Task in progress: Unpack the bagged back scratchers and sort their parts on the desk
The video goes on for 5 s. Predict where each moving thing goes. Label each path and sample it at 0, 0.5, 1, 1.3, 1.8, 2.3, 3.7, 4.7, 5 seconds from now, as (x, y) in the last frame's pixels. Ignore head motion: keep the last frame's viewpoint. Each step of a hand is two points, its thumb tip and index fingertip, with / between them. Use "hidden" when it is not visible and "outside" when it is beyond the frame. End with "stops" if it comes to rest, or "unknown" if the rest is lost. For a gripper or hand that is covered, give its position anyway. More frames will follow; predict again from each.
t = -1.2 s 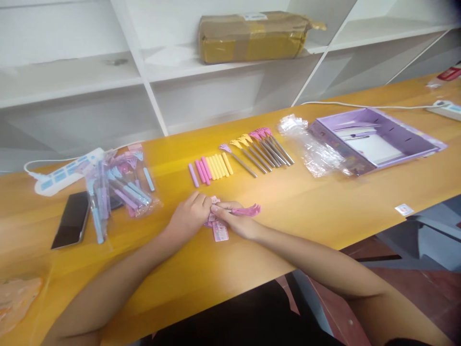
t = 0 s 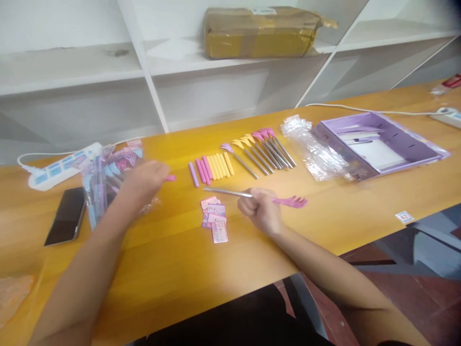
pink claw back scratcher with metal rod: (258, 197) (325, 99) (318, 83) (297, 99) (263, 144) (263, 150) (260, 155) stops
pink handle sleeve: (169, 178) (174, 180) (180, 185) (181, 185) (180, 186) (181, 185) (191, 196) (196, 172) (194, 176)
left hand: (168, 173)/(159, 185) (173, 180)/(170, 189) (172, 184)/(174, 192) (175, 185)/(176, 192) (177, 186)/(176, 193) (175, 186)/(176, 194) (194, 197)/(196, 187) (139, 152)/(149, 148) (91, 134)/(106, 134)
right hand: (250, 187)/(262, 205) (295, 110)/(322, 123) (295, 105)/(320, 92) (283, 115)/(301, 107) (264, 147)/(265, 143) (265, 147)/(266, 144) (192, 216)/(181, 179) (196, 188)/(186, 155) (200, 191)/(188, 160)

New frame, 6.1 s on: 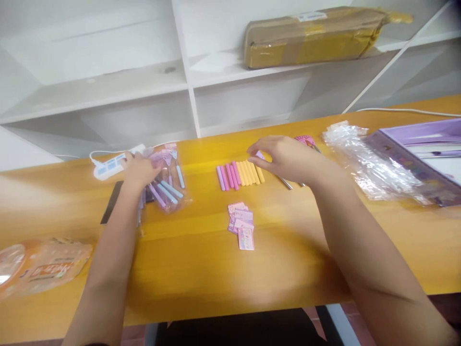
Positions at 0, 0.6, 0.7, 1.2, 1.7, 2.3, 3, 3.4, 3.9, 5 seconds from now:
pink claw back scratcher with metal rod: hidden hidden hidden hidden (148, 164) (200, 206) (214, 213) (211, 210) (204, 206) (199, 202)
clear plastic bag: hidden hidden (144, 167) (143, 168) (149, 157) (209, 197) (221, 202) (218, 201) (214, 196) (208, 194)
left hand: (162, 165)/(150, 168) (160, 162)/(148, 166) (162, 163)/(149, 167) (151, 150)/(147, 151) (172, 160)/(153, 153) (216, 207)/(219, 181) (219, 208)/(231, 193) (222, 206)/(228, 184) (216, 202)/(219, 177) (215, 201)/(217, 182)
right hand: (252, 159)/(250, 159) (250, 159)/(250, 162) (249, 160)/(249, 163) (249, 160)/(248, 162) (248, 162)/(238, 156) (226, 191)/(232, 165) (235, 194)/(227, 181) (248, 179)/(234, 178) (238, 179)/(241, 178) (241, 177)/(242, 183)

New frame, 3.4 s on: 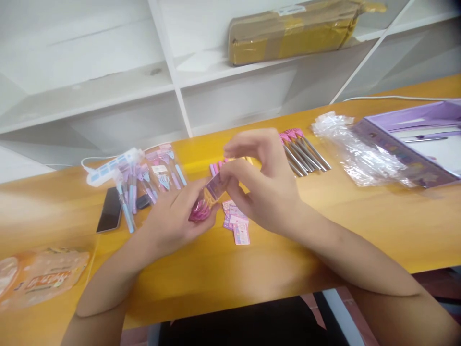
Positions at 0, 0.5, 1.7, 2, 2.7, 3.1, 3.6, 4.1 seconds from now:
pink claw back scratcher with metal rod: (200, 210) (193, 206) (187, 202) (188, 203) (193, 198) (196, 195) (219, 189) (226, 190)
pink handle sleeve: hidden hidden hidden hidden hidden (169, 241) (201, 225) hidden
clear plastic bag: (205, 200) (200, 195) (196, 193) (197, 193) (204, 186) (208, 181) (235, 165) (291, 101)
purple label card: (216, 185) (214, 179) (212, 179) (215, 180) (244, 201) (240, 212) stops
left hand: (211, 205)/(214, 183) (205, 201)/(205, 176) (203, 200)/(204, 181) (205, 202)/(207, 180) unknown
right hand: (232, 176)/(218, 176) (220, 177)/(223, 175) (223, 175)/(226, 180) (227, 176)/(229, 182) (246, 195)/(251, 194) (223, 200)/(225, 189) (251, 141)/(262, 150) (275, 133)/(273, 126)

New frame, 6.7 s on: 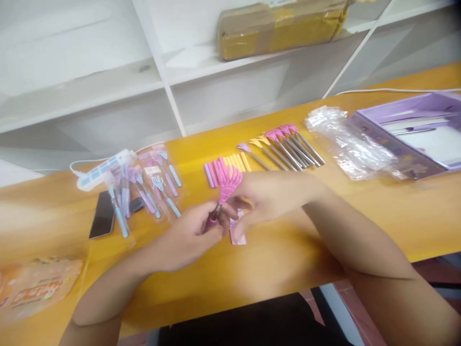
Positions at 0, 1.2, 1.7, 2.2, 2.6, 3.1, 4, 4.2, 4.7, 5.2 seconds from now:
pink claw back scratcher with metal rod: (224, 195) (221, 209) (220, 211) (227, 216) (229, 255) (228, 259) (228, 256) (227, 261) (224, 270) (230, 283)
pink handle sleeve: (211, 223) (196, 195) (193, 196) (197, 207) (200, 216) (199, 218) (198, 214) (198, 216) (193, 214) (194, 214)
left hand: (229, 226)/(228, 229) (198, 189)/(192, 199) (194, 185)/(191, 198) (193, 193)/(195, 200) (207, 195)/(200, 208) (207, 196)/(196, 208) (206, 193)/(196, 206) (204, 192)/(193, 206) (196, 187)/(188, 201) (195, 187)/(188, 199)
right hand: (231, 232)/(244, 216) (194, 200)/(215, 208) (193, 201)/(217, 210) (188, 239)/(214, 226) (192, 239)/(219, 246) (188, 241)/(218, 254) (179, 250)/(213, 248) (178, 259)/(209, 251) (178, 267)/(210, 258) (183, 288)/(220, 274)

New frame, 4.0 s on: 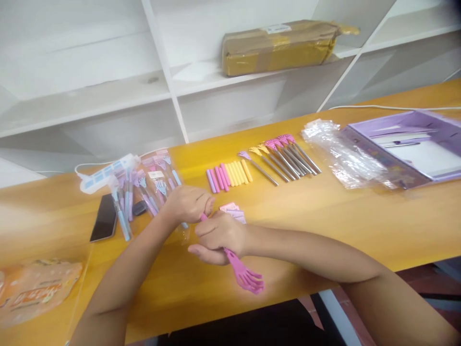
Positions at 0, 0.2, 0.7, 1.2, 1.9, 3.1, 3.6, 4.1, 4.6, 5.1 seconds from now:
pink claw back scratcher with metal rod: (232, 258) (231, 263) (229, 271) (236, 283) (344, 112) (275, 157) (274, 158) stops
pink handle sleeve: (202, 217) (202, 219) (198, 217) (199, 218) (143, 192) (158, 193) (165, 192) (201, 188) (218, 178) (215, 180)
left hand: (210, 197)/(200, 210) (209, 197)/(197, 209) (201, 191)/(193, 205) (200, 191)/(193, 203) (145, 170)/(139, 187) (158, 177)/(158, 189) (166, 178)/(159, 189) (197, 194)/(198, 195) (220, 182)/(213, 170) (162, 161)/(168, 158)
right hand: (185, 251)/(217, 250) (183, 260)/(213, 254) (185, 267)/(215, 260) (190, 287)/(225, 275) (290, 138)/(294, 131) (280, 156)/(279, 155) (277, 158)/(275, 153) (248, 161)/(261, 168) (230, 186)/(237, 182) (225, 192)/(223, 182)

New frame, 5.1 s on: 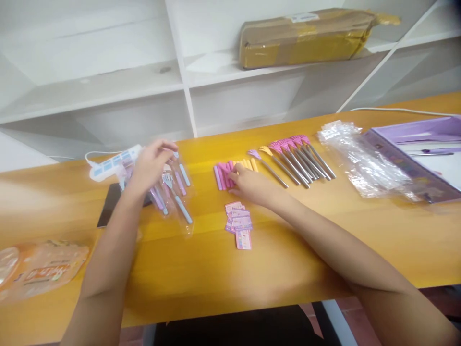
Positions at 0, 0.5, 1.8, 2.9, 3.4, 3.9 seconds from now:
pink claw back scratcher with metal rod: hidden hidden (124, 134) (204, 204) (191, 195) (200, 185)
clear plastic bag: hidden (133, 167) (121, 126) (213, 197) (207, 184) (220, 177)
purple label card: hidden hidden (115, 99) (234, 187) (256, 152) (241, 213)
left hand: (171, 153)/(177, 150) (139, 157)/(138, 161) (128, 133)/(112, 113) (217, 206)/(220, 194) (206, 192)/(210, 180) (216, 184)/(209, 176)
right hand: (232, 189)/(230, 179) (231, 191)/(233, 186) (234, 177)/(230, 159) (252, 176)/(235, 174) (264, 147)/(263, 158) (231, 211)/(231, 203)

